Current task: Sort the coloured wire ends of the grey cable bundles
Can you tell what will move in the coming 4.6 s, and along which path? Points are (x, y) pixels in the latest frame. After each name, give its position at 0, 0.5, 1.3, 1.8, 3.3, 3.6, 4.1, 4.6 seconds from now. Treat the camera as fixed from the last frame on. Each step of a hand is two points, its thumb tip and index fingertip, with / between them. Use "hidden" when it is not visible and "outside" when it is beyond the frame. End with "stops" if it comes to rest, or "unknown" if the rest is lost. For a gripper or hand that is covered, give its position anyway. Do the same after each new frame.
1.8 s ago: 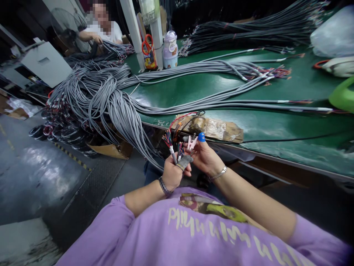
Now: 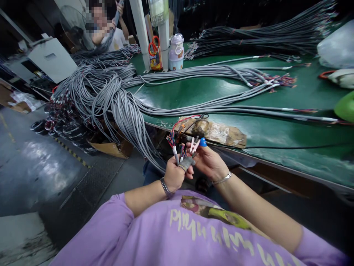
grey cable bundle with coloured wire ends: (176, 155) (174, 156) (172, 157) (174, 157) (178, 157) (176, 157) (172, 161) (168, 158)
left hand: (192, 156)/(190, 162) (190, 158)/(190, 162) (189, 157)/(188, 162) (189, 157)/(188, 163) (194, 157)/(186, 164) (191, 157)/(185, 163) (186, 162)/(182, 167) (181, 158)/(183, 162)
right hand: (199, 138)/(189, 145) (204, 137)/(190, 147) (200, 137)/(189, 146) (200, 137)/(188, 145) (198, 142)/(192, 142) (201, 141)/(193, 146) (191, 160)/(187, 160) (194, 160)/(194, 160)

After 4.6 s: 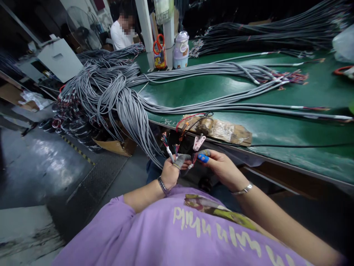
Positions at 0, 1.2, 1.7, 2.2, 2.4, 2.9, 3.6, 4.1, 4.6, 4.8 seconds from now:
grey cable bundle with coloured wire ends: (171, 155) (186, 159) (178, 157) (181, 156) (174, 156) (178, 156) (177, 156) (178, 156) (175, 155) (175, 155)
left hand: (185, 156)/(187, 160) (202, 174)/(192, 170) (194, 163)/(188, 168) (196, 165)/(188, 167) (190, 159)/(187, 165) (193, 163)/(187, 168) (192, 162)/(186, 167) (192, 162)/(187, 169) (190, 160)/(185, 166) (189, 160)/(185, 165)
right hand: (198, 157)/(197, 158) (192, 164)/(193, 167) (194, 164)/(196, 165) (194, 163)/(195, 164) (194, 163)/(196, 165) (189, 161)/(191, 162) (190, 157)/(191, 162) (189, 159)/(191, 163) (190, 159)/(190, 161) (192, 160)/(193, 162)

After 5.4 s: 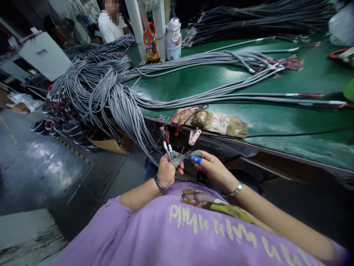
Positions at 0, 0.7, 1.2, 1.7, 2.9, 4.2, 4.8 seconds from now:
grey cable bundle with coloured wire ends: (169, 150) (169, 150) (172, 153) (168, 150) (175, 142) (174, 147) (172, 147)
left hand: (184, 155)/(180, 162) (184, 155)/(180, 162) (186, 156)/(181, 163) (184, 154)/(178, 160) (191, 153)/(185, 156) (193, 152)/(187, 158) (191, 150)/(186, 156)
right hand: (190, 158)/(190, 158) (188, 160)/(191, 161) (185, 155)/(188, 149) (197, 144)/(194, 147) (200, 126)/(192, 140) (202, 126)/(191, 136) (198, 127)/(192, 136)

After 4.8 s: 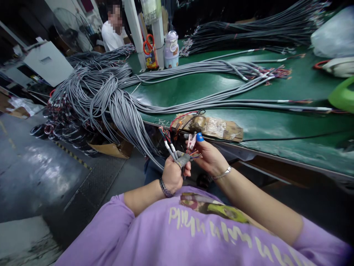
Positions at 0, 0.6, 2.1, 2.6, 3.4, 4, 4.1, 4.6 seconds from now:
grey cable bundle with coloured wire ends: (171, 151) (170, 152) (176, 155) (177, 155) (173, 148) (173, 150) stops
right hand: (196, 132)/(190, 140) (197, 132)/(191, 140) (192, 158)/(191, 157) (189, 157)/(191, 158) (199, 133)/(193, 145) (199, 129)/(190, 140) (196, 132)/(190, 139) (199, 133)/(189, 142)

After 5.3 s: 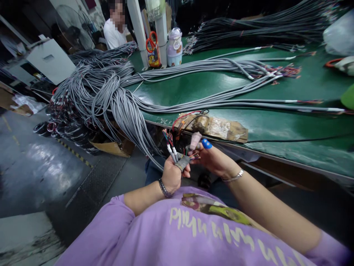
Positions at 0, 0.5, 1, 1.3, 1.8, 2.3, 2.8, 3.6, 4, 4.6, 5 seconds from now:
grey cable bundle with coloured wire ends: (173, 152) (186, 160) (178, 155) (181, 156) (176, 155) (173, 148) (177, 147) (178, 155) (175, 155) (176, 151) (177, 151)
left hand: (189, 155)/(186, 163) (199, 169)/(192, 173) (192, 160)/(188, 166) (195, 163)/(190, 169) (190, 158)/(188, 167) (191, 153)/(189, 160) (194, 153)/(191, 159) (195, 160)/(190, 168) (190, 158)/(188, 166) (193, 152)/(191, 161) (194, 153)/(191, 162)
right hand: (202, 141)/(192, 150) (187, 159)/(191, 163) (193, 158)/(193, 159) (188, 158)/(192, 160) (190, 154)/(190, 157) (198, 137)/(192, 148) (202, 131)/(193, 144) (195, 158)/(197, 159) (194, 156)/(196, 157) (201, 131)/(194, 142) (200, 130)/(192, 140)

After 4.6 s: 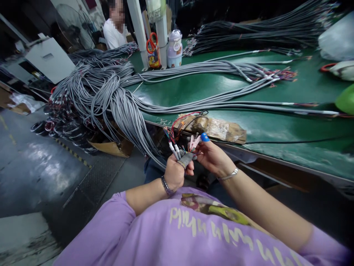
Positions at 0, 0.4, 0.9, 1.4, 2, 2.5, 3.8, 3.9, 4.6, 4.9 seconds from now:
grey cable bundle with coloured wire ends: (175, 151) (176, 151) (171, 153) (173, 151) (173, 152) (181, 158) (172, 154) (173, 154) (173, 156) (169, 154)
left hand: (192, 152)/(190, 161) (193, 153)/(190, 162) (189, 154)/(187, 164) (189, 151)/(188, 162) (189, 153)/(188, 164) (197, 165)/(191, 171) (188, 156)/(188, 164) (188, 157)/(188, 164) (187, 157)/(186, 164) (183, 154)/(182, 160)
right hand: (201, 132)/(193, 143) (200, 131)/(191, 140) (199, 132)/(191, 141) (202, 130)/(193, 140) (205, 130)/(193, 139) (189, 160)/(192, 163) (194, 156)/(193, 157) (191, 157)/(193, 158) (188, 157)/(191, 160) (187, 159)/(193, 161)

